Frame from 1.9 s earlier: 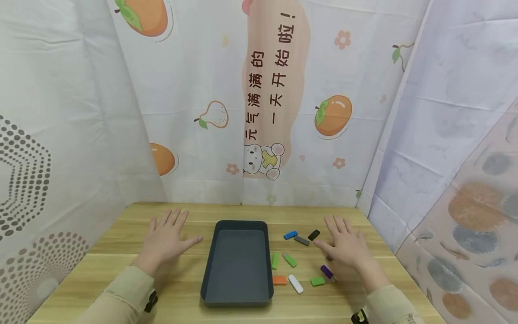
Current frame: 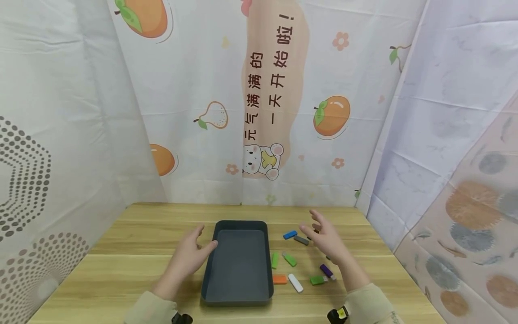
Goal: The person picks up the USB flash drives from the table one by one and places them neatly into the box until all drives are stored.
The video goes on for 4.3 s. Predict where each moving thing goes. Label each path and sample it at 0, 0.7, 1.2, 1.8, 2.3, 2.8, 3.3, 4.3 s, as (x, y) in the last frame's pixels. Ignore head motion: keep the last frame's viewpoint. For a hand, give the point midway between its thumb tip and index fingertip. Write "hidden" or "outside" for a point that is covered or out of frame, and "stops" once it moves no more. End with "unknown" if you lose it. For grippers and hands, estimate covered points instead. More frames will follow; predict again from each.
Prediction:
left hand: (206, 235) (208, 249) (208, 253) stops
right hand: (305, 219) (295, 224) (287, 228) (283, 233) (285, 240) (287, 247) (286, 255) (286, 261)

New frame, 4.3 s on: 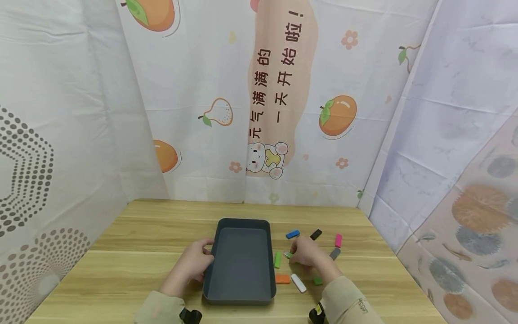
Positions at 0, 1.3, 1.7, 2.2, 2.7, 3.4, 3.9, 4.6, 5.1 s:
green USB flash drive: (289, 256) (294, 230) (285, 217) (266, 209) (252, 214) (246, 232) stops
right hand: (290, 261) (294, 235) (284, 222) (264, 214) (251, 219) (246, 235) stops

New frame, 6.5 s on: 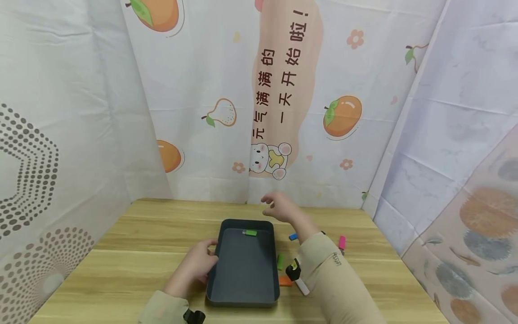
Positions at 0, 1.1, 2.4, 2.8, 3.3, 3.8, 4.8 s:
right hand: (260, 209) (287, 207) (295, 236) (294, 238) (291, 240) stops

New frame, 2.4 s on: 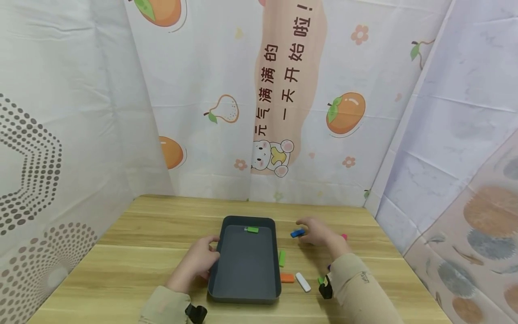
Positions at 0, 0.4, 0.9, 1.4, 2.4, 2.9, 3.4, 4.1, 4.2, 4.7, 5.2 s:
blue USB flash drive: (298, 233) (298, 233) (297, 233) (296, 233) (294, 234) (293, 234) (293, 234) (292, 235) (292, 235) (293, 226) (289, 217)
right hand: (297, 233) (295, 236) (293, 237) (292, 236) (291, 238) (291, 237) (291, 237) (292, 237) (292, 237) (294, 231) (289, 222)

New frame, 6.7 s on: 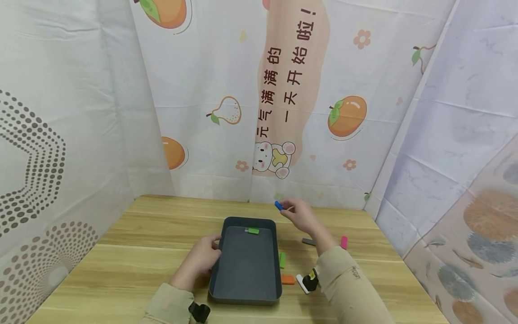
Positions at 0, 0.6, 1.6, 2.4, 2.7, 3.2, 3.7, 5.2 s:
blue USB flash drive: (279, 206) (270, 204) (256, 214) (250, 225) (249, 229) (249, 230) stops
right hand: (278, 211) (269, 209) (254, 218) (250, 230) (249, 233) (249, 234) (249, 235) (253, 235)

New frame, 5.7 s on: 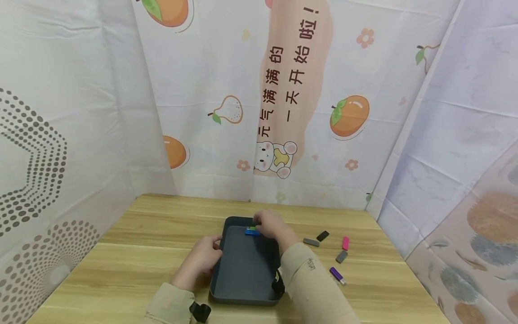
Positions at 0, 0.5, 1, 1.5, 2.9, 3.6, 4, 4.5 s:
right hand: (253, 228) (253, 219) (262, 211) (274, 212) (288, 236) (287, 252) (287, 258) (287, 262)

